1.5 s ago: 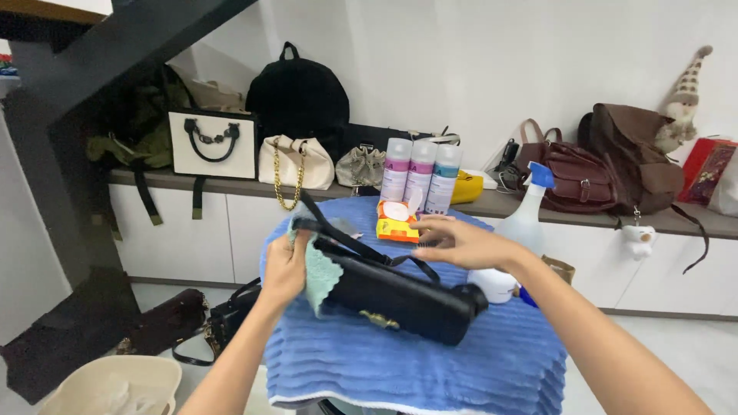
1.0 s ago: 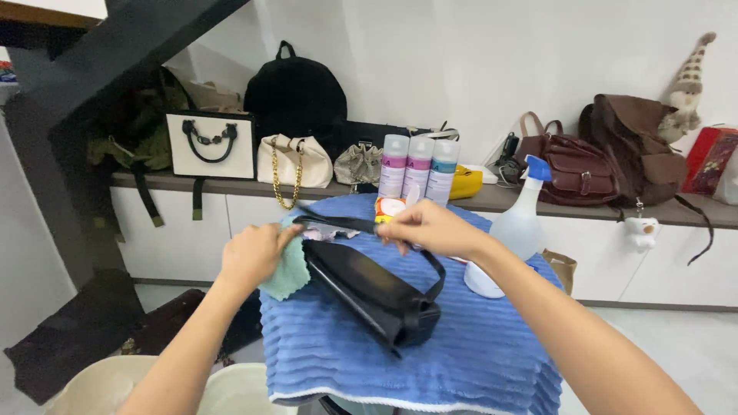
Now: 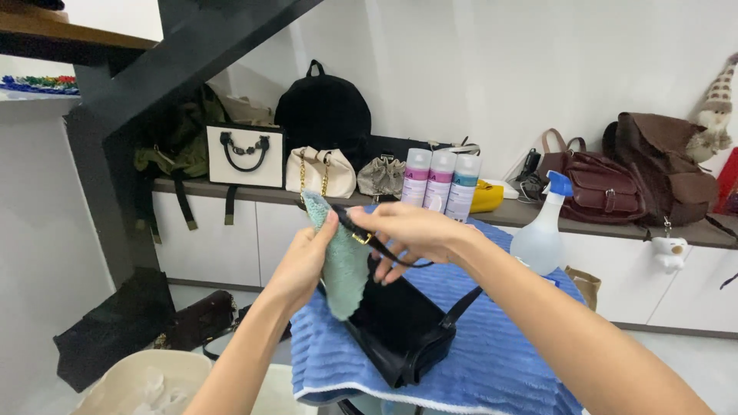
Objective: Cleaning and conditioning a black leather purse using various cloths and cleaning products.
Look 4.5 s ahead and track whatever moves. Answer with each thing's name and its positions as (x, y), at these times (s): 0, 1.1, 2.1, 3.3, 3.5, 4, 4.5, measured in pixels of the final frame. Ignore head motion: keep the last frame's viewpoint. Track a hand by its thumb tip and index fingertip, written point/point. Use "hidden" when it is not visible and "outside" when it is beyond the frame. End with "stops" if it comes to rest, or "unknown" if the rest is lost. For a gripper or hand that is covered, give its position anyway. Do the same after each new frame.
black leather purse with gold clasp: (394, 323) (391, 327) (424, 296) (419, 264) (418, 261) (430, 269) (387, 275)
mint green and grey cloth: (341, 263) (336, 252) (363, 222) (371, 104) (413, 102) (377, 178) (319, 228)
left hand: (347, 200)/(355, 241) (348, 256)/(337, 243) (384, 173)/(378, 223) (373, 56)/(356, 120) (431, 46)/(405, 114) (389, 149)/(373, 202) (327, 220)/(330, 244)
right hand: (346, 207)/(361, 241) (341, 253)/(353, 245) (365, 113)/(366, 126) (460, 72)/(502, 78) (423, 55)/(400, 123) (471, 67)/(478, 79) (472, 54)/(486, 78)

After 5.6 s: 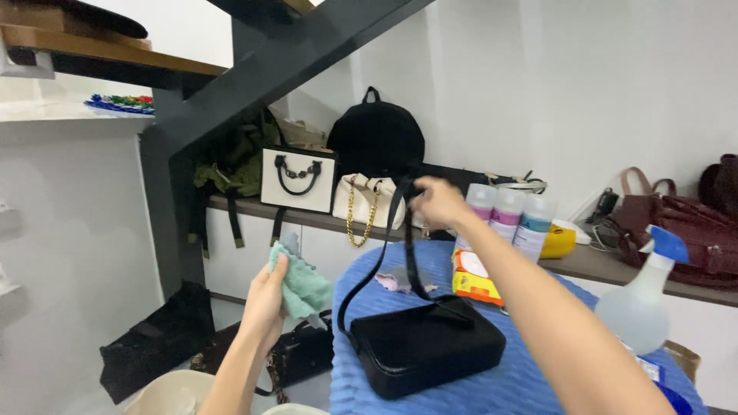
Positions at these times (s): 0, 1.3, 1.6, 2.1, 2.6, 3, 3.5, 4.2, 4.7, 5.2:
mint green and grey cloth: (302, 286) (408, 364) (530, 330) (480, 333) (486, 338) (486, 338) (486, 340) (442, 342) (558, 319) (400, 351)
left hand: (283, 254)/(299, 264) (392, 408)/(358, 303) (387, 406)/(364, 310) outside/(322, 367) (281, 352)/(290, 403) (303, 383)/(306, 383) outside (419, 396)/(377, 308) (408, 392)/(360, 300) (395, 392)/(355, 304)
right hand: (413, 203)/(413, 185) (413, 392)/(386, 353) (534, 328)/(525, 338) (473, 338)/(469, 315) (476, 343)/(475, 314) (476, 345)/(476, 314) (476, 347)/(475, 315) (427, 356)/(433, 330) (575, 294)/(554, 302) (388, 377)/(372, 348)

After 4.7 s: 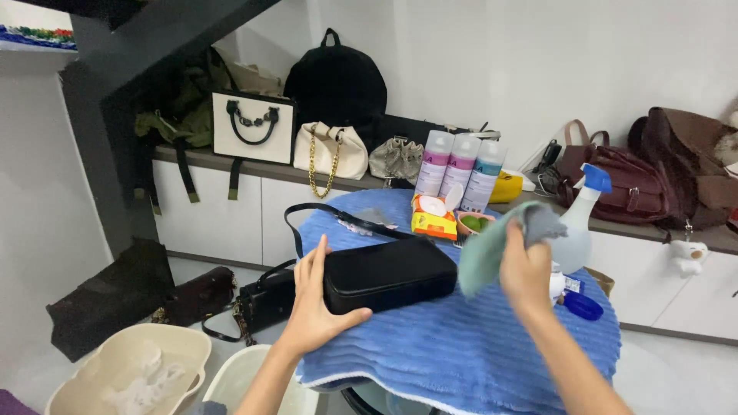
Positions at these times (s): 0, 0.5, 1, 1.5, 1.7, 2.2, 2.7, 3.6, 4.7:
mint green and grey cloth: (502, 242) (363, 276) (513, 228) (387, 323) (500, 217) (413, 306) (435, 227) (523, 204) (480, 249)
left hand: (371, 311)/(324, 234) (359, 316)/(319, 241) (360, 310)/(330, 236) (352, 319)/(330, 237) (358, 326)/(327, 233) (361, 331)/(342, 247) (376, 326)/(329, 227) (371, 313)/(345, 241) (347, 282)/(383, 266)
right hand: (517, 218)/(500, 228) (352, 299)/(337, 276) (524, 203)/(498, 205) (387, 289)/(362, 326) (511, 204)/(487, 223) (444, 285)/(438, 256) (424, 223)/(423, 227) (547, 181)/(506, 191) (515, 210)/(480, 219)

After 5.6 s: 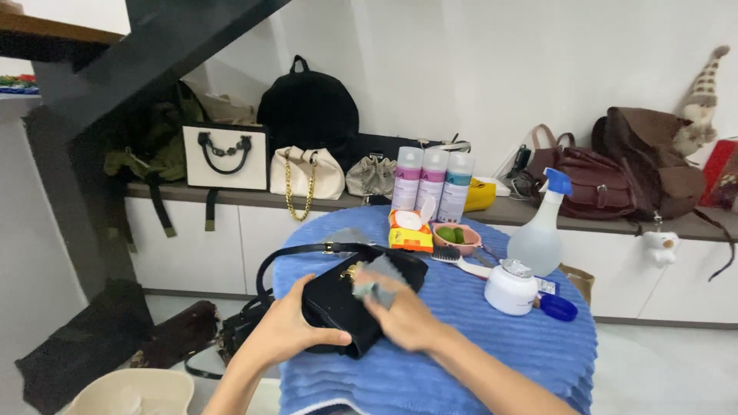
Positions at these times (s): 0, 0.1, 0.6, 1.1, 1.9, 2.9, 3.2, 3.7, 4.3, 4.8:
black leather purse with gold clasp: (355, 297) (367, 291) (360, 297) (364, 294) (367, 298) (384, 315) (378, 308) (380, 312) (383, 300) (386, 310)
mint green and grey cloth: (381, 282) (359, 300) (420, 318) (345, 339) (392, 364) (440, 316) (390, 372) (508, 263) (379, 331) (405, 353)
left hand: (351, 339)/(314, 275) (351, 338)/(316, 276) (339, 343)/(317, 279) (306, 283)/(317, 279) (310, 280)/(309, 262) (390, 385)/(373, 293) (382, 385)/(360, 299) (353, 339)/(360, 310) (344, 303)/(332, 259) (344, 302)/(347, 261)
right hand: (364, 293)/(355, 271) (348, 316)/(331, 296) (425, 310)/(409, 316) (345, 371)/(316, 357) (401, 368)/(370, 365) (435, 331)/(422, 303) (394, 406)/(369, 360) (499, 253)/(468, 248) (360, 364)/(360, 356) (435, 355)/(417, 356)

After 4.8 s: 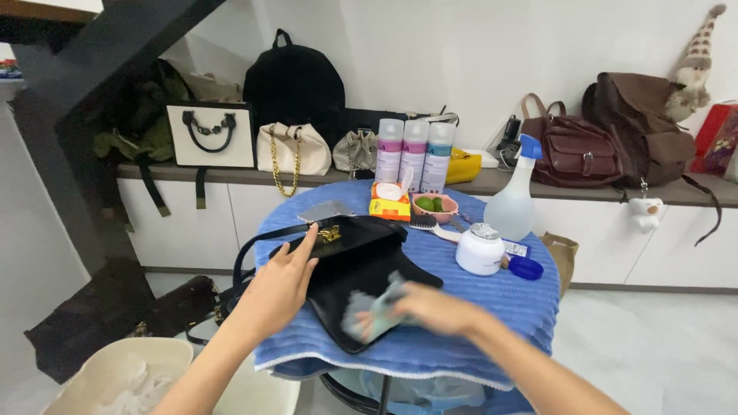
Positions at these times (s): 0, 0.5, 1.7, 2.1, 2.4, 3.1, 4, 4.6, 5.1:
black leather purse with gold clasp: (352, 271) (342, 271) (368, 262) (351, 280) (344, 278) (348, 288) (351, 285) (342, 284) (332, 283)
mint green and grey cloth: (375, 311) (382, 262) (317, 279) (382, 264) (371, 246) (435, 198) (390, 223) (371, 284) (373, 170)
left hand: (312, 264)/(316, 227) (317, 267)/(316, 220) (334, 238)/(328, 251) (334, 241)/(330, 250) (335, 260)/(327, 261) (324, 278)/(326, 266) (330, 283)/(330, 282) (328, 277)/(330, 277) (283, 316)/(249, 244)
right hand: (402, 312)/(386, 314) (357, 282)/(374, 257) (312, 288)/(330, 298) (397, 246)/(383, 247) (413, 212)/(373, 207) (411, 208)/(416, 191) (390, 223)/(375, 216) (382, 280)/(368, 270) (377, 188)/(368, 173)

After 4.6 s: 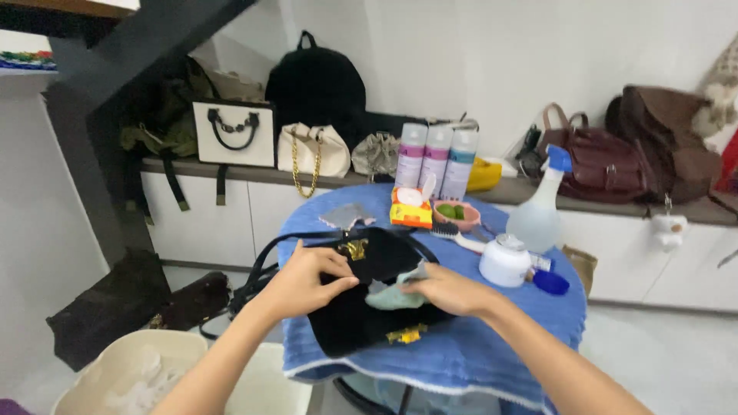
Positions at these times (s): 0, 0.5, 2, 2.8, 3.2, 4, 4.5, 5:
black leather purse with gold clasp: (369, 290) (359, 289) (363, 295) (350, 302) (371, 293) (367, 284) stops
mint green and grey cloth: (395, 292) (402, 178) (320, 247) (205, 262) (281, 263) (349, 181) (364, 199) (378, 203)
left hand: (357, 283)/(358, 283) (311, 320)/(278, 245) (294, 247)/(328, 220) (199, 260)/(211, 214) (306, 252)/(296, 247) (355, 150)/(348, 166) (372, 158)/(356, 174) (378, 171)/(372, 184)
right hand: (407, 288)/(392, 277) (405, 196)/(397, 181) (380, 205)/(382, 200) (354, 260)/(354, 232) (317, 279)/(309, 273) (373, 199)/(385, 180) (378, 197)/(382, 160) (402, 180)/(391, 194)

